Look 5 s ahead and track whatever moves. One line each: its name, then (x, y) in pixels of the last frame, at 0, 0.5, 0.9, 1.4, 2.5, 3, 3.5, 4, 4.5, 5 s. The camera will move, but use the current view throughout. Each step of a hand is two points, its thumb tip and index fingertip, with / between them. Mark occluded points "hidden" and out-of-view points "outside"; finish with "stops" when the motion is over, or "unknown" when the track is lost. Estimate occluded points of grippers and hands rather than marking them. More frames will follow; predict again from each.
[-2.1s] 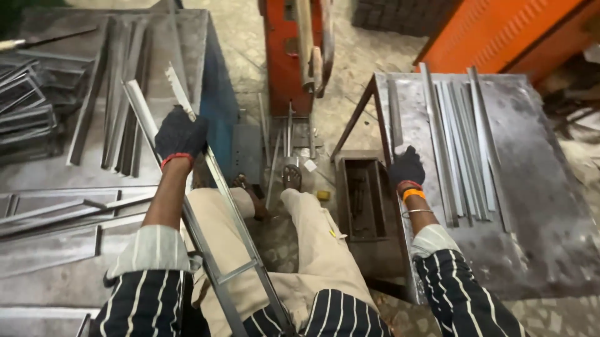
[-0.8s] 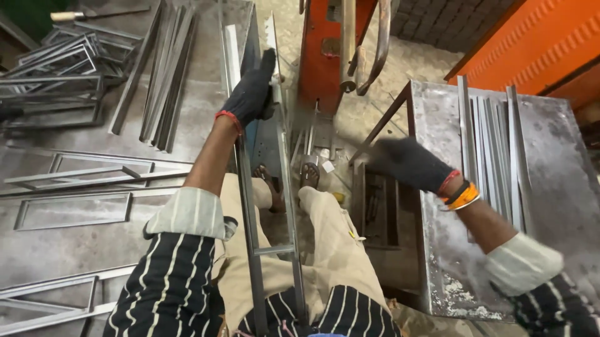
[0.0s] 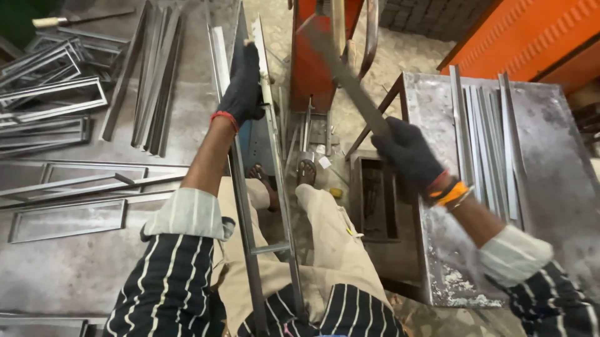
flat metal file: (354, 89) (332, 148) (340, 152) (347, 160) (440, 155) stops
ladder-shaped metal frame: (255, 178) (260, 177) (262, 177) (258, 171) (272, 182) (254, 184) (184, 206) (52, 288) (62, 249) (62, 249)
flat metal plate with thin rod: hidden hidden hidden hidden hidden (269, 178) (281, 194) (267, 193) (270, 179) (268, 156)
left hand: (252, 46)/(267, 85) (270, 56)/(275, 86) (274, 60)/(272, 85) (270, 58)/(268, 89) (287, 100)/(267, 105) (258, 103)/(252, 105) (171, 129)/(154, 138) outside (162, 162)/(155, 159) (162, 146)/(165, 149)
right hand: (374, 149)/(378, 150) (370, 168)/(370, 162) (376, 168)/(376, 161) (379, 186)/(376, 182) (280, 147)/(291, 149) (265, 154)/(269, 152) (264, 166)/(261, 158) (265, 218)/(263, 204) (266, 194)/(266, 175) (263, 162)/(262, 154)

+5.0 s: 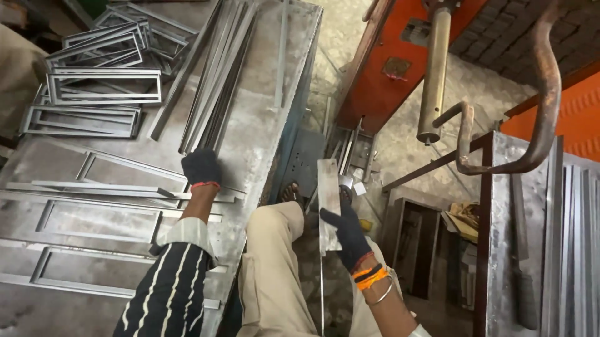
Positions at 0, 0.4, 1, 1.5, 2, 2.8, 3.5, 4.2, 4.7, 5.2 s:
flat metal plate with thin rod: (329, 206) (332, 217) (338, 226) (338, 230) (331, 223) (374, 185) (282, 227) (296, 211) (303, 207) (339, 225)
long metal angle strip: hidden hidden hidden (265, 111) (291, 141) (351, 153) (272, 224) (290, 218) (297, 219) (334, 237)
ladder-shaped metal frame: (108, 190) (108, 190) (108, 190) (108, 190) (108, 190) (108, 190) (108, 190) (127, 181) (174, 147) (302, 210)
long metal angle strip: hidden (258, 91) (261, 97) (269, 116) stops
left hand: (210, 157)/(211, 160) (261, 160)/(253, 154) (255, 165)/(256, 166) (260, 191)/(253, 189) (300, 193)/(303, 201) (322, 227)/(329, 221) (246, 181)/(263, 186) (166, 177)/(166, 172) (178, 117)/(172, 100) (285, 138)/(275, 106)
right hand: (323, 213)/(322, 201) (326, 224)/(324, 210) (332, 232)/(332, 218) (330, 238)/(331, 228) (327, 237)/(329, 225) (364, 200)/(382, 185) (315, 258)/(285, 282) (321, 247)/(303, 261) (327, 254)/(308, 268) (351, 286)/(339, 288)

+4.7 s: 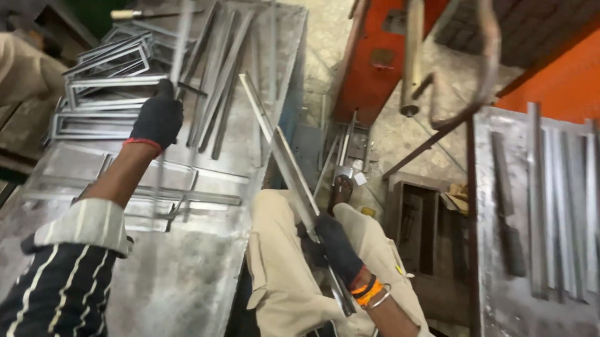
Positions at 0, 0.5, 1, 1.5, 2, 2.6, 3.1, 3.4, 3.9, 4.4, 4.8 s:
flat metal plate with thin rod: (296, 178) (328, 190) (417, 197) (462, 188) (449, 200) (457, 167) (454, 168) (453, 168) (450, 168) (435, 213) (423, 221)
long metal angle strip: (291, 187) (330, 205) (428, 218) (476, 208) (475, 206) (474, 171) (481, 112) (474, 106) (478, 173) (479, 234) (478, 247)
ladder-shaped metal frame: (178, 131) (297, 179) (431, 217) (489, 191) (488, 186) (489, 151) (490, 89) (484, 80) (486, 164) (486, 220) (470, 229)
left hand: (180, 106)/(174, 92) (275, 116)/(264, 89) (370, 163)/(369, 154) (410, 169)/(403, 123) (411, 183)/(401, 140) (409, 149)/(409, 151) (422, 97)/(421, 102) (422, 96)/(419, 101) (410, 159)/(413, 157) (388, 204)/(391, 204) (379, 221)/(384, 215)
right hand: (319, 217)/(304, 231) (342, 243)/(333, 247) (413, 263)/(391, 253) (450, 236)/(423, 240) (439, 251)/(426, 228) (453, 200)/(447, 175) (461, 140)/(452, 130) (460, 141)/(449, 134) (442, 212)/(441, 191) (422, 268)/(416, 239) (403, 286)/(404, 260)

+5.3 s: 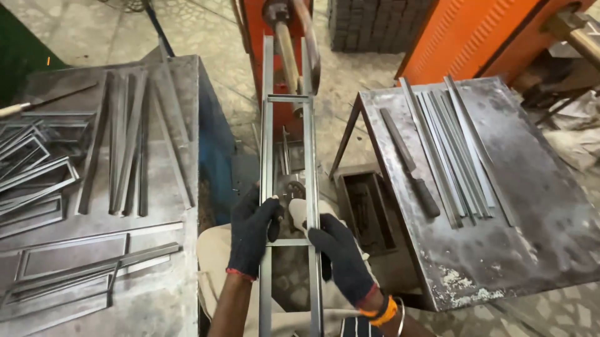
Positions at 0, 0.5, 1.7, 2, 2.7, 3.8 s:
flat metal plate with thin rod: (314, 183) (213, 237) (235, 204) (254, 199) (229, 214) (206, 159)
long metal angle strip: (311, 183) (157, 218) outside hidden hidden hidden
ladder-shaped metal frame: (284, 173) (120, 224) outside hidden hidden hidden
left hand: (272, 197)/(276, 190) (154, 235)/(155, 237) unknown
right hand: (311, 230)/(303, 224) (232, 261)/(252, 258) (244, 229)/(232, 201) (262, 226)/(253, 191) (235, 216)/(232, 216) (296, 183)/(295, 183)

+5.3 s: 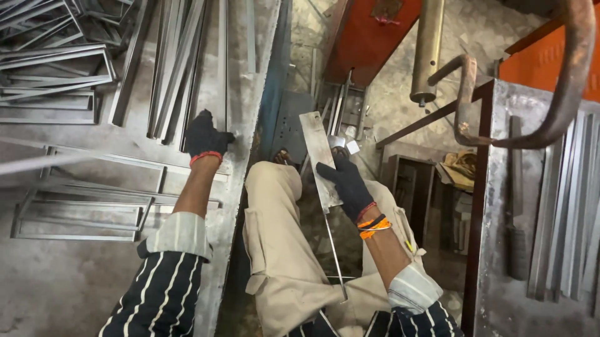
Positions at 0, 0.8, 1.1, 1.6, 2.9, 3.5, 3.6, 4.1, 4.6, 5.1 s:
flat metal plate with thin rod: (321, 161) (294, 182) (319, 142) (294, 195) (279, 169) (289, 198) (301, 187) (364, 194) (494, 258) (529, 253)
long metal angle strip: hidden (248, 79) (295, 105) (279, 194) (279, 185) (286, 211) (293, 200) (358, 206) (482, 268) (517, 256)
ladder-shaped metal frame: hidden (85, 192) (85, 192) (85, 192) (105, 152) (136, 140) (203, 150) (350, 221) (524, 323) (570, 296)
left hand: (234, 137)/(214, 124) (260, 152)/(269, 147) (307, 205)/(315, 209) (265, 155)/(279, 152) (115, 159)/(120, 154) (55, 69)/(44, 50) (139, 87)/(96, 29) (309, 140)/(313, 136) (424, 264)/(411, 203) (441, 235)/(426, 168)
right hand: (319, 166)/(317, 157) (292, 195)/(297, 180) (313, 169)/(333, 149) (298, 215)/(303, 194) (314, 203)/(292, 224) (326, 249)/(295, 265) (336, 254)/(306, 260) (386, 260)/(367, 254) outside (516, 328)/(460, 336)

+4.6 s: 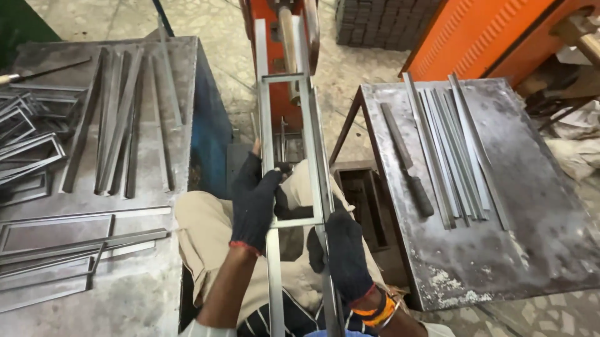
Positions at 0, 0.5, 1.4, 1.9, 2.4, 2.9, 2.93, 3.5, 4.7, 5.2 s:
flat metal plate with thin rod: (319, 154) (323, 138) (323, 122) (319, 133) (315, 143) (316, 183) (316, 179) (205, 163) (243, 181) (233, 193)
long metal angle strip: (315, 164) (319, 140) (319, 122) (316, 73) (312, 141) (314, 186) (313, 183) (200, 173) (10, 328) (10, 328)
ladder-shaped metal frame: (284, 152) (290, 124) (293, 101) (292, 51) (287, 128) (287, 170) (286, 168) (163, 172) outside outside
long metal angle strip: (161, 124) (161, 124) (161, 124) (161, 124) (161, 124) (161, 124) (161, 124) hidden (159, 121) (153, 134)
left hand: (274, 170)/(256, 136) (279, 149)/(259, 114) (286, 121)/(288, 123) (286, 75)/(288, 71) (278, 146)/(280, 135) (273, 185)/(273, 159) (273, 187)/(274, 161) (180, 184)/(179, 176) (182, 179)/(173, 181) (170, 198)/(149, 197)
right hand: (332, 210)/(315, 233) (333, 185)/(315, 211) (326, 159)/(324, 142) (324, 107)/(319, 120) (318, 189)/(311, 184) (308, 237)/(303, 227) (307, 238)/(301, 230) (220, 196)/(227, 194) (249, 192)/(246, 176) (240, 203)/(236, 195)

